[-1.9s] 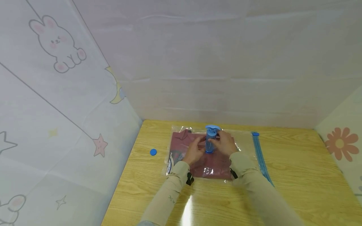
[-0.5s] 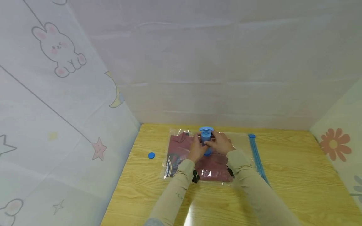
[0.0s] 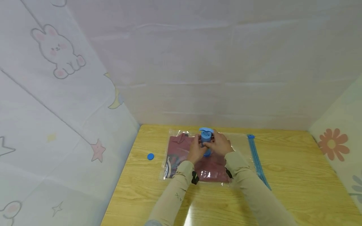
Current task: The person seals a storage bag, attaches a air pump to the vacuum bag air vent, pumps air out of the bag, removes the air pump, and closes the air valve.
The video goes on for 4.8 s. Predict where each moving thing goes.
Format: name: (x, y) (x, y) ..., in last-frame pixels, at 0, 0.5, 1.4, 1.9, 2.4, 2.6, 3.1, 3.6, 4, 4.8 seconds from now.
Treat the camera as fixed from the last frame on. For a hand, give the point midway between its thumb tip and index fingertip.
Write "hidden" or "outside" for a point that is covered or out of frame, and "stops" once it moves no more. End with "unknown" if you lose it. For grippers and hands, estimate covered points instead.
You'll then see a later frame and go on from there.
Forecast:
right hand: (210, 138) (210, 139) (211, 131) (210, 133) (210, 136) (210, 135) (209, 136) (212, 134) (210, 133) unknown

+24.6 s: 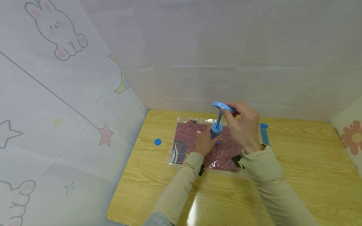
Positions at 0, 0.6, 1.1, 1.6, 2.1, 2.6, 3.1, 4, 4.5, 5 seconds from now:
right hand: (227, 107) (226, 107) (226, 108) (225, 108) (224, 108) (222, 118) (221, 126) (222, 123) (226, 113) unknown

